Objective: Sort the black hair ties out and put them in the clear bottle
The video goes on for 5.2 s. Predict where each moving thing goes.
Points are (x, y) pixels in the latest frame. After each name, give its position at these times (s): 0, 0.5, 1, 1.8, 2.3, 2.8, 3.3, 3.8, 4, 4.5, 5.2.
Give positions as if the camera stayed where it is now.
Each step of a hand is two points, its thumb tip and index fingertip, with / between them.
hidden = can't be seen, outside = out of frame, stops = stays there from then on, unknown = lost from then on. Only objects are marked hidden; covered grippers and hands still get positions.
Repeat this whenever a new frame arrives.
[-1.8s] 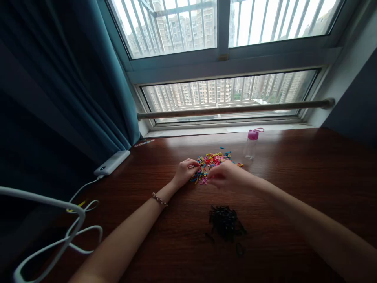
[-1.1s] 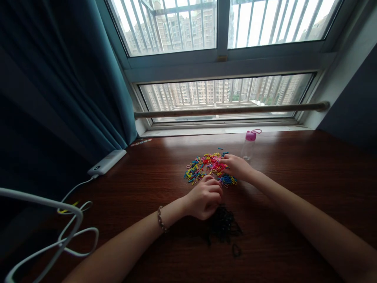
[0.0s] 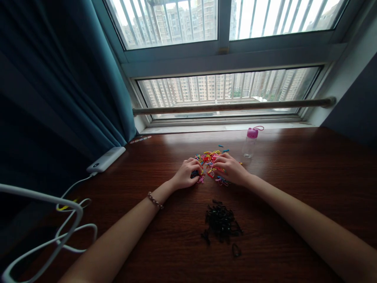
black hair tie: hidden hidden hidden hidden (194, 168) (197, 165) (208, 169) (207, 167) (208, 168) (205, 165) (227, 211)
left hand: (199, 176)/(201, 175) (194, 171)/(197, 170) (193, 167)/(194, 169) (197, 163)/(197, 162) (193, 171)/(195, 169) (199, 165)/(198, 165) (209, 172)/(207, 171) (207, 171)/(206, 169) (208, 172)/(206, 169) (204, 167)/(204, 168) (225, 212)/(226, 209)
right hand: (215, 172)/(212, 170) (209, 181)/(207, 181) (211, 173)/(214, 176) (216, 166)/(219, 171) (215, 166)/(218, 171) (214, 167)/(213, 169) (207, 174)/(207, 171) (210, 170)/(209, 169) (211, 170)/(210, 167) (212, 166)/(212, 167) (222, 179)/(226, 181)

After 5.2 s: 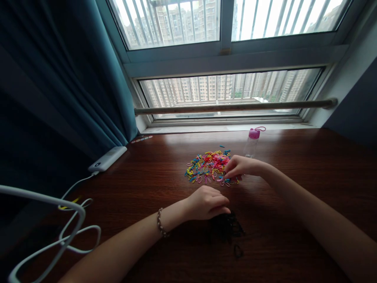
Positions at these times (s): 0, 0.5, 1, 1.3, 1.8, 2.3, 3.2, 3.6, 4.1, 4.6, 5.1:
pile of colorful hair ties: (211, 167) (211, 167) (214, 165) (217, 163) (213, 167) stops
left hand: (228, 212)/(228, 209) (195, 166)/(194, 167) (196, 162)/(197, 159) (205, 174)/(214, 166) (199, 166)/(204, 161) (201, 168)/(205, 161) (201, 169)/(205, 164) (205, 173)/(213, 167) (211, 182)/(214, 172) (207, 175)/(207, 175) (201, 169)/(209, 165)
right hand: (224, 180)/(228, 182) (219, 194)/(216, 195) (210, 180)/(205, 171) (207, 188)/(202, 184) (218, 164)/(215, 167) (223, 160)/(223, 166) (228, 174)/(221, 172) (233, 168)/(226, 163) (227, 181)/(219, 181) (226, 179)/(222, 181) (233, 172)/(226, 170)

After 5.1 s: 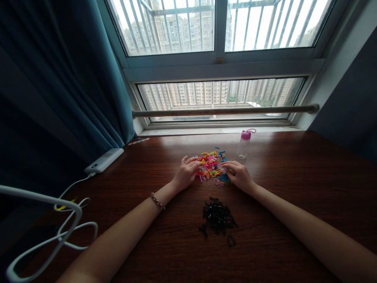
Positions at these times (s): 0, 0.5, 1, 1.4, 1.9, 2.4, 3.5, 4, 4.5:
pile of colorful hair ties: (211, 167) (209, 165) (211, 167) (211, 167) (211, 167) (211, 167) (203, 167) (212, 168) (207, 169)
black hair tie: hidden hidden (224, 167) (224, 165) (224, 165) (205, 217) hidden hidden hidden
left hand: (197, 169)/(204, 165) (206, 180)/(212, 174) (202, 172)/(205, 172) (202, 173)/(204, 172) (200, 172)/(203, 172) (196, 167)/(199, 160) (186, 157)/(187, 154) (197, 167)/(197, 161) (192, 162)/(195, 161)
right hand: (227, 171)/(220, 169) (220, 176)/(216, 171) (226, 169)/(222, 169) (227, 169)/(223, 167) (227, 167)/(222, 165) (210, 218)/(204, 221) (210, 167)/(209, 168) (218, 150)/(218, 150) (207, 161)/(204, 156)

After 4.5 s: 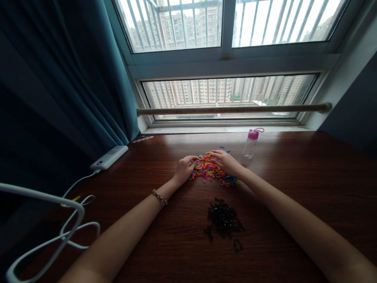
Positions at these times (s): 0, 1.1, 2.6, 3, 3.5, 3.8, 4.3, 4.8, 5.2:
pile of colorful hair ties: (212, 168) (212, 168) (223, 170) (222, 169) (222, 169) (222, 169) (222, 169) (217, 167) (211, 167)
black hair tie: hidden hidden (226, 160) (221, 162) (220, 161) (218, 161) (226, 186) hidden hidden
left hand: (197, 161)/(199, 159) (197, 176)/(195, 162) (218, 166)/(227, 164) (219, 163)/(220, 161) (221, 165)/(221, 163) (219, 163)/(220, 162) (223, 188)/(221, 193) (213, 189)/(209, 184) (191, 179)/(195, 172)
right hand: (212, 160)/(209, 155) (229, 172)/(224, 166) (227, 164)/(226, 164) (224, 163)/(221, 162) (221, 162)/(221, 160) (223, 155)/(223, 156) (221, 156)/(220, 159) (212, 174)/(207, 166) (219, 163)/(215, 161)

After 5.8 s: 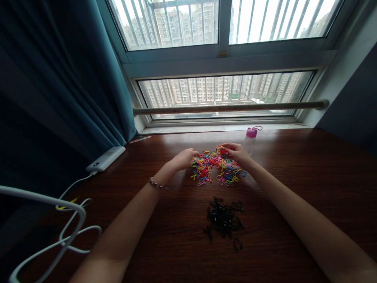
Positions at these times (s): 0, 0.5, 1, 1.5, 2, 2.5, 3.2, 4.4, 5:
left hand: (194, 161)/(201, 159) (199, 165)/(198, 167) (200, 156)/(201, 153) (202, 158)/(205, 153) (196, 161)/(195, 159) (197, 165)/(203, 162) (203, 163)/(203, 162) (208, 166)/(207, 163) (200, 166)/(202, 163)
right hand: (222, 149)/(221, 147) (220, 153)/(218, 151) (220, 155)/(215, 155) (219, 156)/(217, 155) (209, 170)/(207, 161) (203, 179)/(198, 178) (219, 163)/(216, 164) (210, 161)/(210, 162) (215, 161)/(214, 162)

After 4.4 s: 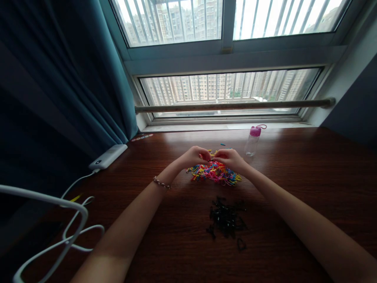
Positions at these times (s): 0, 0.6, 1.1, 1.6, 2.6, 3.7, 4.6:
pile of colorful hair ties: (215, 171) (215, 171) (215, 171) (215, 171) (222, 168) (223, 168) (217, 166)
black hair tie: (212, 158) (217, 158) (217, 155) (216, 179) hidden hidden hidden
left hand: (211, 165)/(210, 162) (203, 165)/(204, 162) (203, 163)/(203, 163) (202, 162)/(201, 155) (217, 174)/(221, 158) (216, 170)/(222, 169) (204, 155)/(205, 155)
right hand: (213, 159)/(213, 161) (218, 159)/(217, 161) (217, 158)/(216, 159) (221, 184)/(217, 181) (222, 156)/(219, 152) (226, 150)/(225, 148) (226, 151)/(222, 148)

